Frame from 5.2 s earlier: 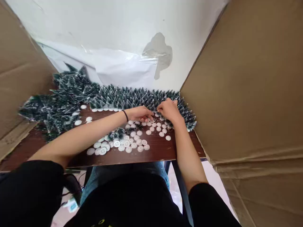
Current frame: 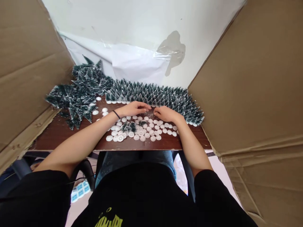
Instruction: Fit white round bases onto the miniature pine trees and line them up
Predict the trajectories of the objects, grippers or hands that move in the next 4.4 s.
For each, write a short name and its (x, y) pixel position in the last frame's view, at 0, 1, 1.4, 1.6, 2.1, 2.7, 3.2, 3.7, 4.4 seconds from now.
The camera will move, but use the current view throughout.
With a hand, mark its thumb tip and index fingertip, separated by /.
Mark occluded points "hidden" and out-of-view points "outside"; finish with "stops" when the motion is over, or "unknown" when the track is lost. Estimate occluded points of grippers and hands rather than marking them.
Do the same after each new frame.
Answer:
miniature snowy pine tree: (153, 112) (148, 110) (148, 110) (148, 111) (151, 110) (159, 104) (163, 106) stops
white round base: hidden (146, 113) (147, 113) (147, 114) (148, 113) (158, 108) (163, 110) stops
left hand: (148, 110)/(152, 109) (147, 115)/(144, 116) (147, 115)/(144, 115) (147, 115)/(144, 115) (147, 112)/(145, 113) (156, 113)/(157, 111) (154, 116)/(155, 112) (152, 112)/(154, 113) (152, 113)/(154, 114)
right hand: (156, 113)/(155, 117) (149, 107)/(148, 110) (149, 108)/(148, 110) (147, 110)/(148, 112) (152, 111)/(154, 113) (162, 103)/(161, 104) (165, 105)/(163, 108) stops

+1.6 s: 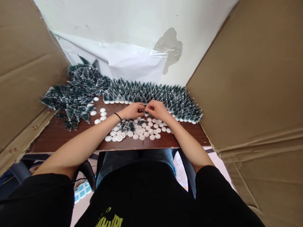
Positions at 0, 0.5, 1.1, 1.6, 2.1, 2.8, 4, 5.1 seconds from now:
miniature snowy pine tree: (146, 110) (149, 109) (158, 103) (161, 104) (161, 103) (161, 104) hidden hidden
white round base: (146, 113) (147, 112) (156, 106) (161, 109) (161, 107) (161, 108) hidden hidden
miniature snowy pine tree: (141, 123) (141, 123) (141, 123) (141, 123) (141, 123) (141, 123) (141, 118) (145, 111)
left hand: (145, 114)/(143, 114) (145, 111)/(143, 112) (154, 112)/(155, 110) (152, 115)/(153, 111) (151, 111)/(153, 112) (150, 112)/(153, 112) (137, 117)/(140, 117) (143, 114)/(140, 114)
right hand: (146, 109)/(146, 111) (150, 110)/(152, 111) (160, 102)/(159, 103) (163, 103)/(161, 107) (163, 102)/(161, 105) (162, 102)/(161, 105) (145, 119)/(145, 119) (148, 113)/(146, 111)

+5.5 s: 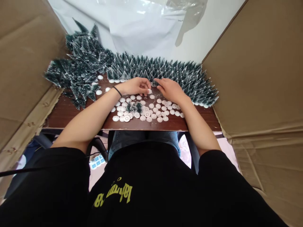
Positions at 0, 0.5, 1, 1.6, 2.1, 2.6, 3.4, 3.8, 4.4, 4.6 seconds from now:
right hand: (158, 87)/(153, 81) (159, 79)/(157, 82) (157, 83)/(155, 85) (157, 83)/(156, 86) (157, 83)/(155, 85) (158, 82)/(156, 85) (157, 84)/(156, 85) (156, 84)/(155, 85) (156, 85)/(154, 87) (156, 86)/(154, 88)

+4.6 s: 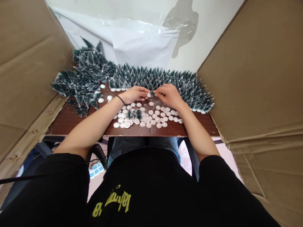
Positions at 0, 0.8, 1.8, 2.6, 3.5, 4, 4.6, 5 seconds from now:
miniature snowy pine tree: (152, 93) (154, 94) (161, 92) (164, 91) hidden hidden hidden hidden
white round base: (149, 95) (150, 96) (160, 97) (163, 96) hidden hidden hidden hidden
miniature snowy pine tree: (138, 114) (138, 114) (138, 114) (138, 114) (144, 109) (149, 108) (156, 100) (156, 103)
left hand: (149, 95)/(150, 93) (149, 97)/(150, 95) (152, 101)/(155, 99) (152, 99)/(155, 100) (150, 98)/(154, 100) (151, 98)/(154, 100) (151, 96)/(154, 98) (150, 96)/(154, 97)
right hand: (155, 94)/(153, 96) (156, 92)/(154, 94) (163, 91)/(160, 95) (165, 89)/(163, 92) (144, 112)/(144, 107) (146, 111)/(146, 109) (154, 103)/(152, 102) (154, 108)/(153, 105)

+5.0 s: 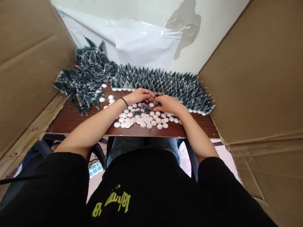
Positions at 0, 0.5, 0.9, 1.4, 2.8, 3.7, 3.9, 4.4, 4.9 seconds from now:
miniature snowy pine tree: (157, 103) (159, 102) (159, 100) (159, 96) (163, 87) (158, 91) (158, 91) (159, 92) (164, 89)
white round base: hidden hidden hidden hidden (151, 93) (153, 94) (154, 94) (153, 94) (159, 88)
left hand: (152, 96)/(155, 98) (152, 97)/(155, 99) (152, 97)/(155, 99) (155, 96)/(155, 101) (152, 93)/(152, 94) (154, 95)/(155, 96) (154, 95)/(155, 96) (154, 94)/(154, 97) (161, 88)/(160, 92)
right hand: (155, 109)/(154, 106) (159, 105)/(156, 104) (160, 102)/(153, 100) (155, 93)/(152, 95) (160, 89)/(158, 82) (160, 91)/(156, 89) (160, 91)/(156, 89) (158, 93)/(153, 91) (166, 86)/(156, 83)

